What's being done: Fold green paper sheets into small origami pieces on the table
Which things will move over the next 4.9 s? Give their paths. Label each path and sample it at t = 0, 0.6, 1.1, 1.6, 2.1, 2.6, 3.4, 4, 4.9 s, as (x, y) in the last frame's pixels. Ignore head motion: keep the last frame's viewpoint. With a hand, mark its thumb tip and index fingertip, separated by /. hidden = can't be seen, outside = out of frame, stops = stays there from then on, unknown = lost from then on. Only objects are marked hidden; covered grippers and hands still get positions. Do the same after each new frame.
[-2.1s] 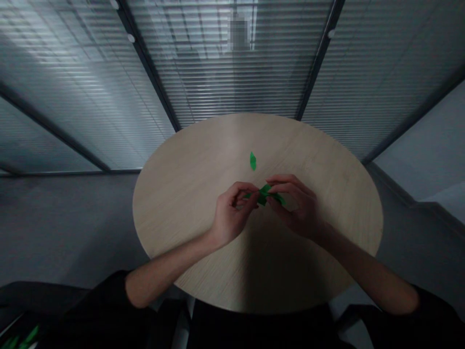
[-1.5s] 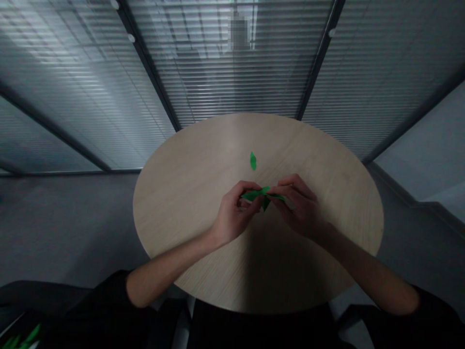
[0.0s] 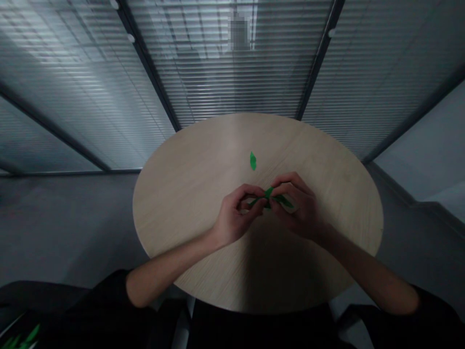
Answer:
green folded paper origami piece: (267, 198) (268, 196) (268, 196) (268, 195) (261, 192) (254, 201) (250, 201) (250, 200) (246, 198)
left hand: (266, 202)/(263, 197) (263, 199)/(258, 193) (264, 199)/(264, 191) (263, 195)/(260, 194) (259, 199)/(259, 189) (262, 204)/(262, 198) (261, 200)/(258, 198) (264, 203)/(260, 199) (259, 196)/(254, 196)
right hand: (271, 200)/(271, 199) (268, 202)/(270, 197) (266, 203)/(267, 196) (267, 204)/(266, 191) (273, 195)/(271, 194) (268, 200)/(270, 200) (268, 200)/(269, 202) (270, 198)/(270, 200) (267, 200)/(268, 198)

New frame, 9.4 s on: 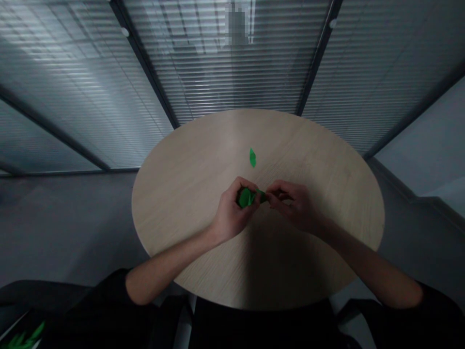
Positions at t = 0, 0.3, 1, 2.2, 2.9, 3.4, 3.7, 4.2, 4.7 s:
green folded paper origami piece: (248, 197) (249, 197) (249, 199) (254, 198) (254, 199) (257, 197) (256, 190) (262, 195) (264, 200)
left hand: (258, 196)/(254, 193) (259, 195)/(254, 193) (258, 198)/(257, 195) (262, 205)/(262, 192) (259, 209)/(264, 187) (261, 208)/(266, 183) (254, 196)/(258, 186) (257, 194)/(249, 188) (256, 204)/(265, 197)
right hand: (264, 197)/(267, 201) (264, 197)/(266, 201) (262, 199)/(261, 200) (264, 199)/(265, 200) (262, 200)/(261, 201) (262, 197)/(264, 199) (262, 195)/(263, 197) (266, 197)/(265, 178) (265, 199)/(265, 191)

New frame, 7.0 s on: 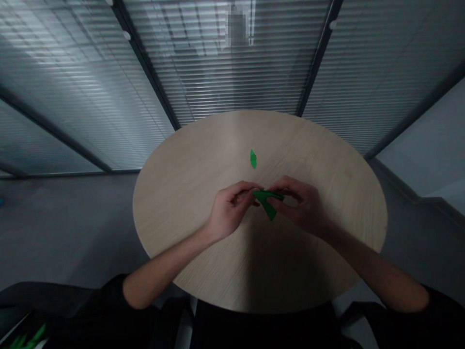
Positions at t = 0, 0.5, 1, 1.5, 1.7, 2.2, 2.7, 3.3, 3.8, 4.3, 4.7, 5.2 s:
left hand: (259, 191)/(262, 192) (260, 194)/(263, 194) (259, 196)/(255, 189) (262, 198)/(265, 192) (262, 199)/(266, 195) (263, 198)/(263, 194) (266, 198)/(255, 193) (265, 196)/(257, 188) (264, 196)/(260, 195) (263, 202)/(263, 202) (259, 200)/(261, 201) (256, 194)/(256, 195)
right hand: (267, 200)/(268, 196) (268, 197)/(269, 196) (268, 197)/(273, 194) (268, 200)/(268, 196) (265, 203)/(269, 195) (268, 199)/(272, 201) (268, 201)/(273, 202) (268, 201)/(272, 202) (268, 202)/(272, 202) (263, 205)/(268, 204) (264, 204)/(271, 206) (266, 197)/(270, 201)

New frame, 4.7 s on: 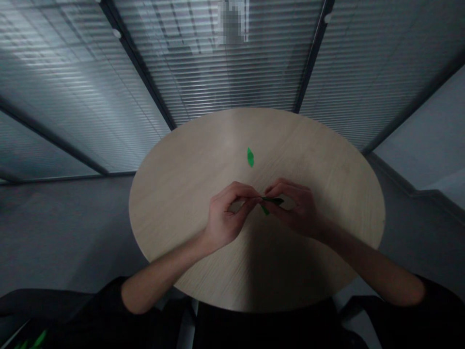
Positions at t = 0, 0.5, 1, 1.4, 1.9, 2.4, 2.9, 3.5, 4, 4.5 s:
green folded paper origami piece: (269, 202) (265, 198) (264, 197) (262, 196) (264, 196) (262, 193) (262, 194) (261, 200) (253, 203) (253, 205)
left hand: (257, 199)/(259, 200) (253, 193)/(253, 194) (254, 193)/(252, 195) (253, 190)/(249, 192) (254, 191)/(250, 193) (252, 189)/(247, 190) (254, 194)/(256, 194) (259, 199)/(261, 198) stops
right hand: (261, 203)/(269, 205) (264, 196)/(268, 200) (266, 193)/(265, 199) (263, 194)/(264, 199) (266, 192)/(265, 199) (265, 191)/(267, 196) (266, 196)/(268, 198) (268, 200)/(265, 201) stops

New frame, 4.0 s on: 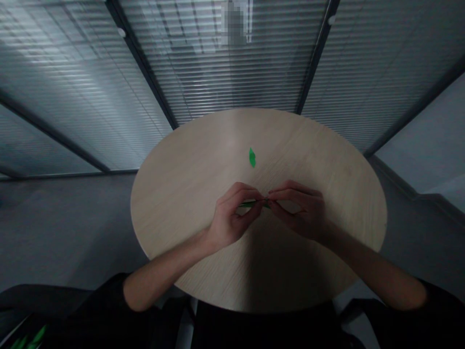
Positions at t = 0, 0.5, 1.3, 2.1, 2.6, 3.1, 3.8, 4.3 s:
green folded paper origami piece: (254, 204) (254, 206) (259, 200) (258, 195) (261, 193) (263, 195) (266, 194) (266, 193)
left hand: (262, 203)/(264, 202) (261, 202)/(263, 202) (260, 201)/(263, 202) (260, 199)/(258, 191) (255, 197)/(253, 186) (254, 198)/(249, 191) (256, 197)/(258, 192) (255, 198)/(256, 193)
right hand: (269, 202)/(266, 204) (268, 203)/(267, 203) (270, 202)/(268, 201) (270, 197)/(269, 197) (270, 195)/(269, 190) (268, 196)/(271, 185) (273, 188)/(262, 184) (267, 199)/(265, 190)

